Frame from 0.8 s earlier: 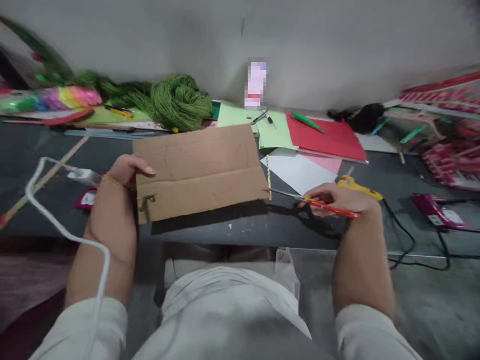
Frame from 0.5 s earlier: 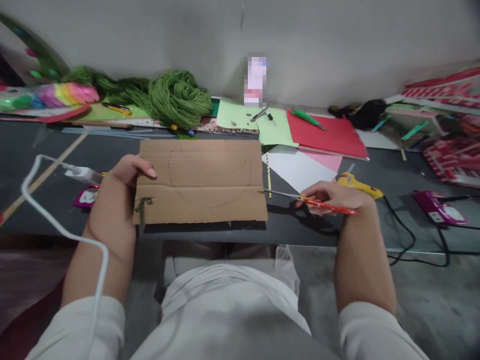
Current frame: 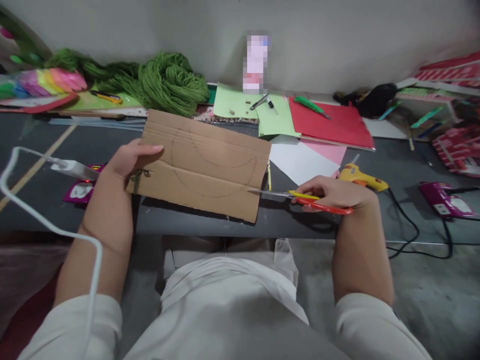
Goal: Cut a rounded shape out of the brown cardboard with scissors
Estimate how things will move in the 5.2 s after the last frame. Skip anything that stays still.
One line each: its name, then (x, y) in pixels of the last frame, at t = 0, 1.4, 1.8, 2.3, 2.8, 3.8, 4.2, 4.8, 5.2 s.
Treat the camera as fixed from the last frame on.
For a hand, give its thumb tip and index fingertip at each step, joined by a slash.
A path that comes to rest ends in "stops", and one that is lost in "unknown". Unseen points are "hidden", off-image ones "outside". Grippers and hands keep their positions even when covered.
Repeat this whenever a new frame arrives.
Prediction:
brown cardboard sheet: (200, 166) (201, 163) (187, 128) (180, 193) (181, 201) (184, 182) (183, 145) (214, 132) (210, 140)
red and yellow handled scissors: (295, 197) (294, 195) (296, 186) (275, 219) (263, 223) (260, 200) (259, 171) (269, 134) (268, 143)
left hand: (166, 148)/(166, 146) (160, 147)/(161, 145) (142, 129)/(145, 126) (157, 222)/(148, 200) (157, 235)/(139, 214) (169, 219)/(163, 205) (171, 188)/(167, 169) (194, 103)/(191, 95) (191, 112)/(189, 105)
right hand: (303, 212)/(292, 206) (304, 214)/(294, 205) (305, 206)/(287, 197) (287, 236)/(268, 239) (266, 244)/(255, 240) (252, 220)/(263, 223) (243, 185)/(254, 183) (262, 148)/(268, 148) (261, 155)/(268, 157)

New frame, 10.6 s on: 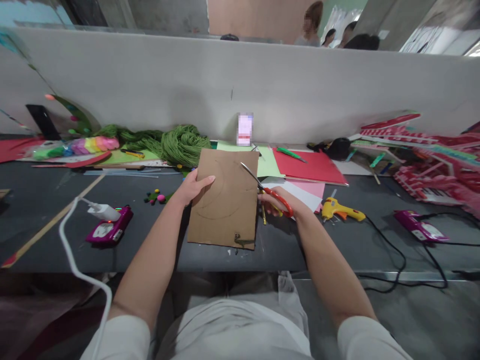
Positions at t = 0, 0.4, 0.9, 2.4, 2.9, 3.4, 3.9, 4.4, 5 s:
brown cardboard sheet: (225, 198) (223, 196) (220, 195) (221, 197) (214, 193) (214, 195) (221, 199) (219, 202) (218, 204)
left hand: (215, 178)/(214, 172) (214, 177)/(212, 172) (210, 173)/(209, 169) (212, 176)/(211, 171) (205, 172)/(203, 168) (206, 173)/(204, 168) (212, 177)/(211, 171) (211, 177)/(211, 173) (212, 177)/(213, 177)

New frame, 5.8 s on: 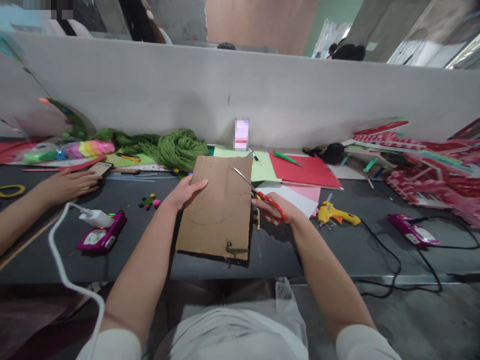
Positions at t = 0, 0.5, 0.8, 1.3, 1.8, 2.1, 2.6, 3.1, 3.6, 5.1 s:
brown cardboard sheet: (217, 207) (219, 207) (218, 206) (215, 199) (211, 202) (210, 204) (225, 219) (226, 220) (225, 221) (229, 162)
red and yellow handled scissors: (254, 190) (255, 192) (256, 193) (256, 194) (257, 196) (275, 185) (285, 179) (287, 178) (287, 177) (288, 182)
left hand: (208, 182)/(208, 179) (210, 183)/(210, 178) (212, 183)/(212, 177) (205, 179)/(204, 174) (203, 179)/(202, 175) (203, 179)/(203, 176) (222, 191)/(224, 184) (221, 191)/(224, 184) (223, 194)/(224, 189) (208, 173)/(214, 175)
right hand: (249, 202)/(266, 215) (252, 199)/(258, 215) (253, 200)/(260, 216) (254, 198)/(258, 221) (256, 200)/(261, 219) (277, 187)/(272, 205) (263, 184)/(264, 185) (267, 185)/(268, 183) (263, 187)/(267, 182) (264, 182)/(269, 182)

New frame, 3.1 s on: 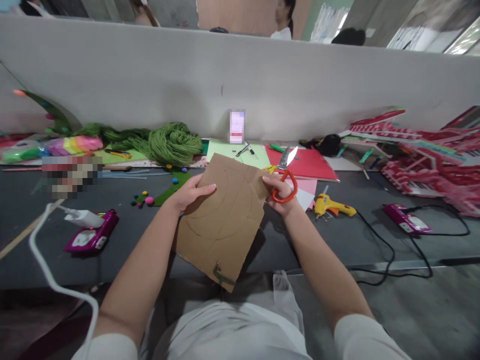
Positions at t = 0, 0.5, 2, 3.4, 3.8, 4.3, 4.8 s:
brown cardboard sheet: (221, 216) (221, 217) (223, 156) (195, 125) (207, 133) (209, 132) (211, 135)
red and yellow handled scissors: (283, 171) (283, 170) (284, 176) (240, 192) (239, 191) stops
left hand: (216, 187)/(219, 180) (218, 190)/(219, 184) (201, 168)/(208, 171) (205, 166)/(198, 166) (211, 169)/(204, 169) (215, 173)/(206, 172) (215, 174)/(206, 174)
right hand: (262, 179)/(264, 177) (259, 181)/(263, 176) (260, 176)/(265, 176) (239, 202)/(248, 212) (237, 201)/(244, 212) (234, 199)/(243, 212) (230, 200)/(247, 213)

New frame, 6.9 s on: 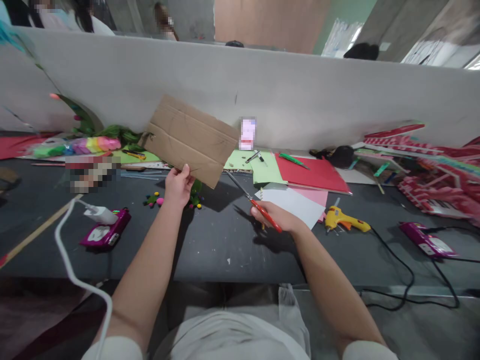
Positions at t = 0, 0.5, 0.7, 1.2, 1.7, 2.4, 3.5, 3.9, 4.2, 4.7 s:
brown cardboard sheet: (191, 140) (227, 150) (235, 155) (231, 160) (224, 164) (234, 185) (211, 161) (220, 169) (221, 169) (223, 171)
red and yellow handled scissors: (251, 200) (283, 180) (283, 183) (290, 182) (294, 181) (312, 177) (257, 189) (260, 184) stops
left hand: (191, 163)/(185, 165) (226, 179)/(222, 175) (234, 184)/(228, 179) (235, 189)/(235, 183) (235, 189)/(241, 187) (203, 176)/(204, 171) (183, 169)/(183, 163) (192, 171)/(192, 165) (194, 172)/(194, 167) (194, 182)/(195, 172)
right hand: (249, 213)/(261, 219) (266, 181)/(267, 189) (267, 182)/(266, 188) (264, 186)/(272, 187) (269, 183)/(275, 182) (288, 177)/(293, 179) (252, 196)/(254, 208) (253, 189)/(253, 202) (256, 184)/(250, 200) (259, 186)/(256, 200)

